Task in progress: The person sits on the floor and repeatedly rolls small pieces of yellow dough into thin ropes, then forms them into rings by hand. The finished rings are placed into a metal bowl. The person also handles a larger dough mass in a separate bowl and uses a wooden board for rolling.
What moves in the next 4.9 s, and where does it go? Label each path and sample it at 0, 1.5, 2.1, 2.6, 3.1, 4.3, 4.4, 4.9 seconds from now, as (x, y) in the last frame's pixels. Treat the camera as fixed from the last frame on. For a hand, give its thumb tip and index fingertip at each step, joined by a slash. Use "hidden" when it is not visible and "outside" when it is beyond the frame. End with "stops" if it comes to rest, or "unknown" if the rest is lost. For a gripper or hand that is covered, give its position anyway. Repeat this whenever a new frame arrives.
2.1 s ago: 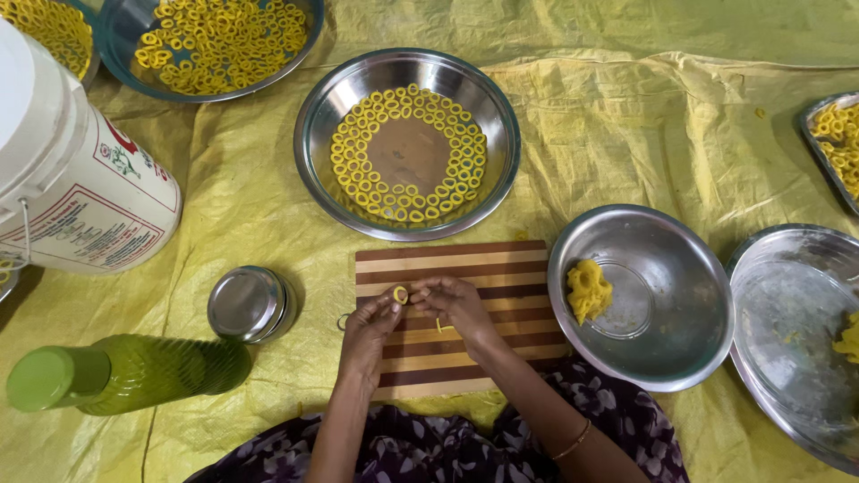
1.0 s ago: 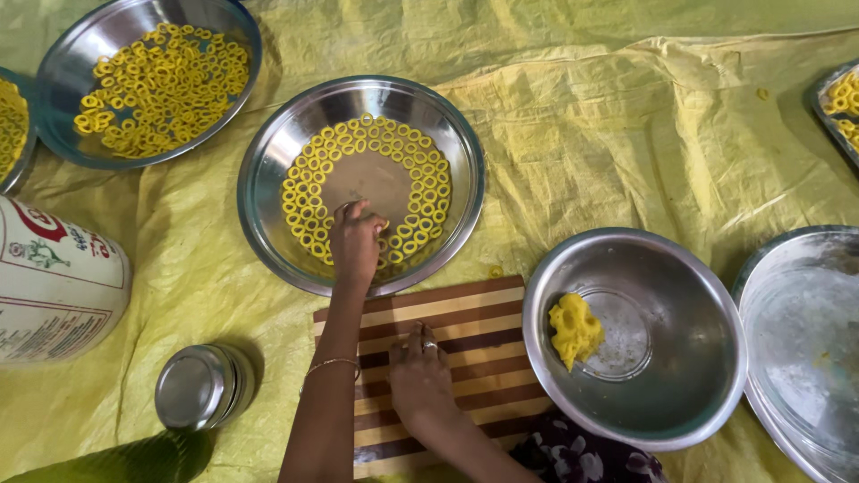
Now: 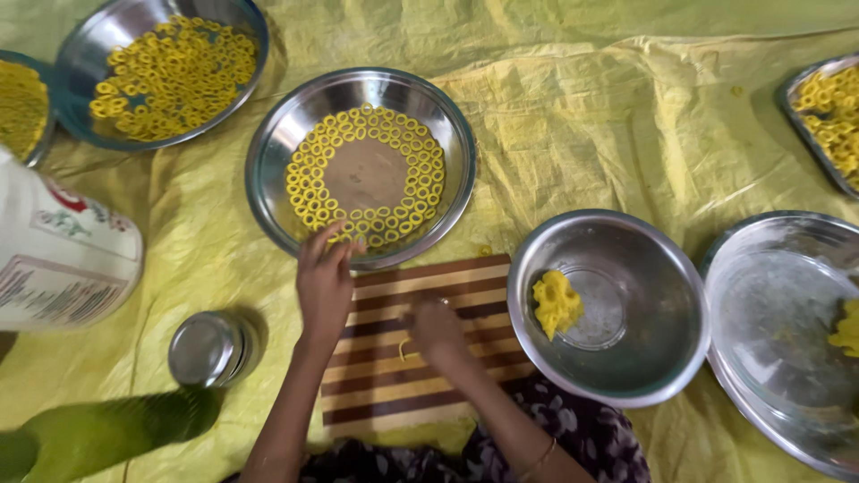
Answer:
short yellow dough strand: (404, 352) (404, 352) (405, 360) (407, 369) (427, 355) (410, 358) stops
left hand: (345, 257)/(357, 248) (348, 386)/(349, 370) (376, 356)/(378, 347) (368, 353)/(395, 345) (413, 387)/(423, 382) (401, 365)/(401, 354) (401, 365)/(401, 354) (405, 373)/(400, 360)
right hand: (404, 319)/(406, 304) (455, 368)/(447, 361) (420, 366)/(416, 359) (416, 355)/(410, 340) (443, 339)/(439, 323) (419, 356)/(414, 345) stops

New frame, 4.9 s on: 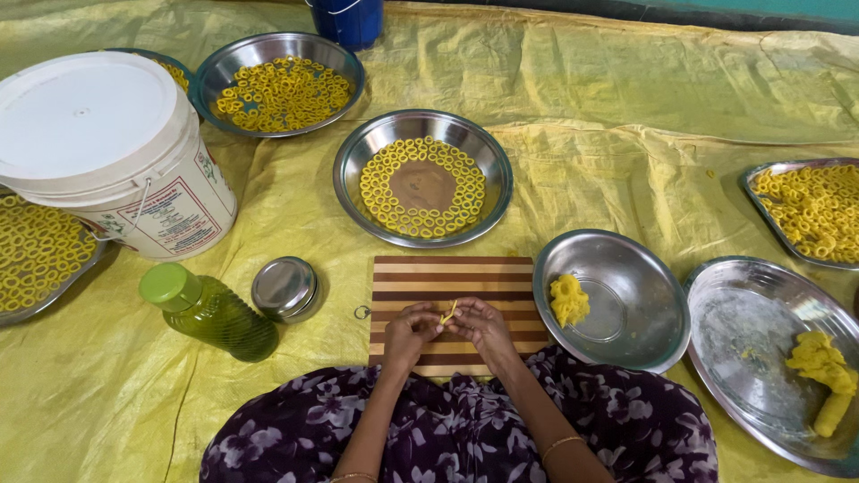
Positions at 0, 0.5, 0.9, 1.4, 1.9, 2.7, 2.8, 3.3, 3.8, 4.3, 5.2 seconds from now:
short yellow dough strand: (448, 315) (447, 318) (445, 322) (429, 312) (425, 311) (422, 312) (426, 305) (423, 306) (421, 321) (415, 323) (446, 321)
left hand: (441, 328)/(438, 319) (440, 326)/(437, 320) (444, 328)/(442, 323) (426, 312)/(428, 313) (417, 308)/(425, 306) (409, 299)/(423, 307) (417, 303)/(426, 308) (425, 310)/(428, 309) (419, 303)/(432, 303) (419, 302)/(429, 302) (439, 325)/(441, 323)
right hand: (458, 310)/(454, 305) (451, 318)/(450, 306) (455, 317)/(454, 303) (550, 307)/(560, 290) (542, 304)/(551, 290) (542, 305)/(551, 289) (541, 306)/(550, 290) (533, 306)/(541, 282) (526, 306)/(531, 282) (518, 305)/(518, 283) (454, 312)/(441, 325)

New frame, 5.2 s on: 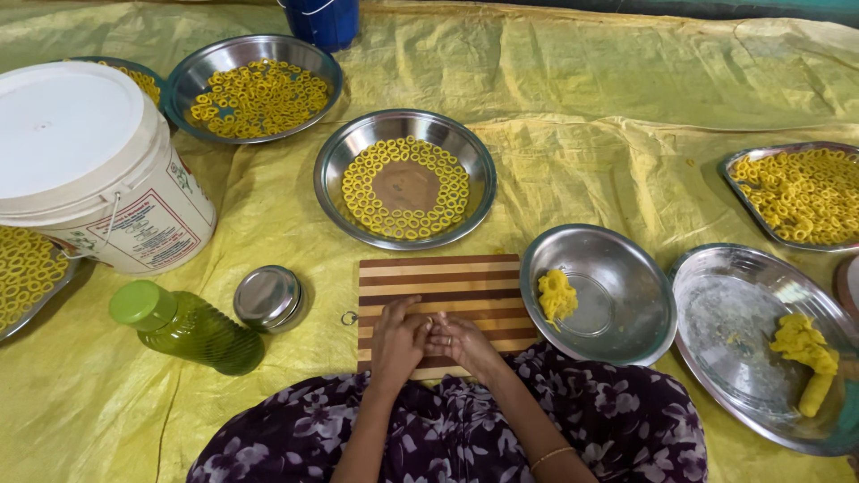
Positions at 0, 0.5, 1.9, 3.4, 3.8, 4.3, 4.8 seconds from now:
left hand: (425, 326)/(426, 323) (429, 334)/(425, 328) (379, 305)/(385, 301) (387, 325)/(392, 324) (373, 338)/(379, 334) (375, 339)/(381, 336) (385, 335)/(391, 333)
right hand: (439, 311)/(426, 325) (438, 312)/(425, 325) (444, 219)/(437, 215) (607, 286)/(604, 282) (558, 315)/(566, 310) (555, 321)/(561, 314) (548, 305)/(543, 306)

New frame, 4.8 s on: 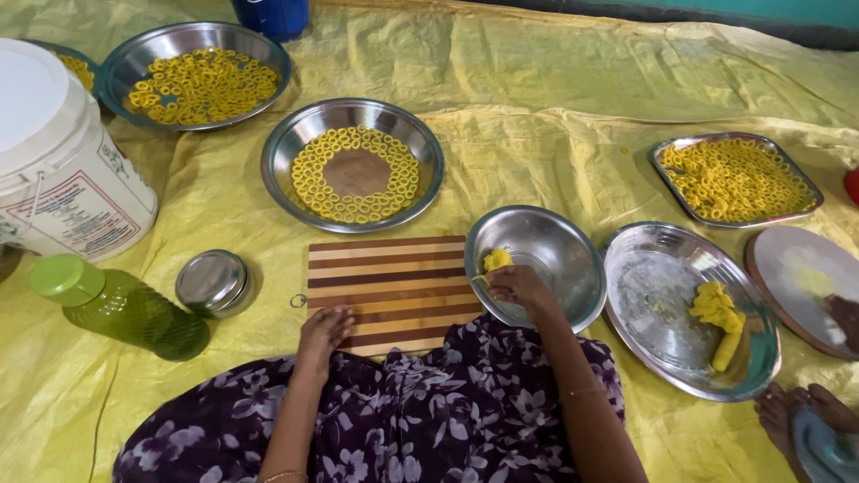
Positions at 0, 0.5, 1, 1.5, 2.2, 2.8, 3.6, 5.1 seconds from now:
thin yellow dough rope: hidden hidden hidden hidden hidden (374, 309) (393, 312) (386, 306)
lump of yellow dough: (498, 264) (498, 264) (498, 264) (500, 270) (497, 291) stops
left hand: (338, 309)/(345, 308) (391, 331)/(399, 326) (351, 305)/(360, 307) (352, 308)/(354, 302) (351, 306)/(356, 303) (370, 305)/(379, 301) (387, 322)/(386, 304) (383, 315)/(381, 295)
right hand: (493, 278)/(489, 279) (400, 341)/(396, 338) (540, 253)/(538, 251) (509, 279)/(517, 282) (511, 301)/(523, 292) (413, 332)/(380, 312) (398, 323)/(393, 317) (391, 317)/(386, 310)

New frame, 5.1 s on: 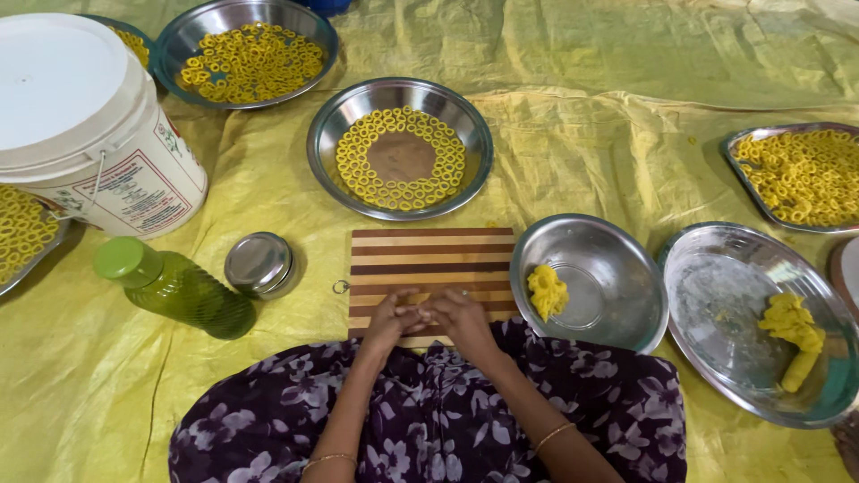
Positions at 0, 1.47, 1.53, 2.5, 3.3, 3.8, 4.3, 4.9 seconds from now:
thin yellow dough rope: (423, 302) hidden hidden hidden hidden hidden hidden (416, 322)
left hand: (419, 311)/(418, 289) (375, 293)/(406, 267) (375, 295)/(411, 274) (396, 298)/(422, 268) (371, 278)/(421, 269) (375, 278)/(432, 278) (375, 284)/(429, 274) (394, 279)/(450, 280)
right hand: (428, 314)/(423, 306) (377, 287)/(399, 258) (392, 278)/(407, 245) (379, 276)/(405, 240) (371, 275)/(401, 236) (426, 242)/(425, 220) (391, 271)/(408, 232) (417, 243)/(430, 210)

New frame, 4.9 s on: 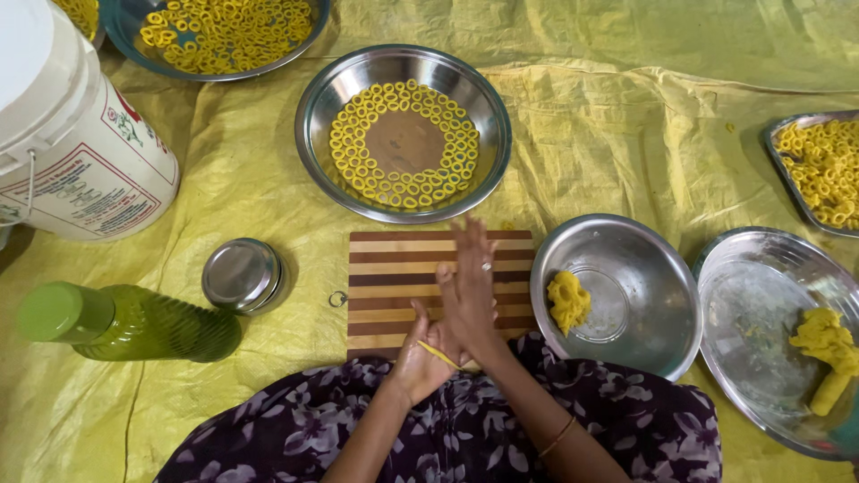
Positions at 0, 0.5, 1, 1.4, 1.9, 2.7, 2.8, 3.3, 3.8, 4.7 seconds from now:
thin yellow dough rope: (438, 354) hidden hidden hidden hidden hidden hidden (430, 348) (412, 353) (427, 351)
left hand: (411, 303)/(472, 298) (396, 312)/(431, 277) (414, 308)/(436, 281) (422, 305)/(439, 281) (406, 308)/(452, 284) (400, 304)/(449, 278) (404, 305)/(450, 277) (402, 298)/(466, 305) (391, 307)/(435, 294) (396, 300)/(455, 295)
right hand: (442, 267)/(454, 222) (392, 295)/(431, 267) (407, 301)/(425, 268) (417, 295)/(435, 257) (410, 304)/(431, 260) (404, 302)/(420, 265) (423, 298)/(455, 277) (446, 268)/(463, 226) (404, 299)/(426, 252) (446, 271)/(468, 232)

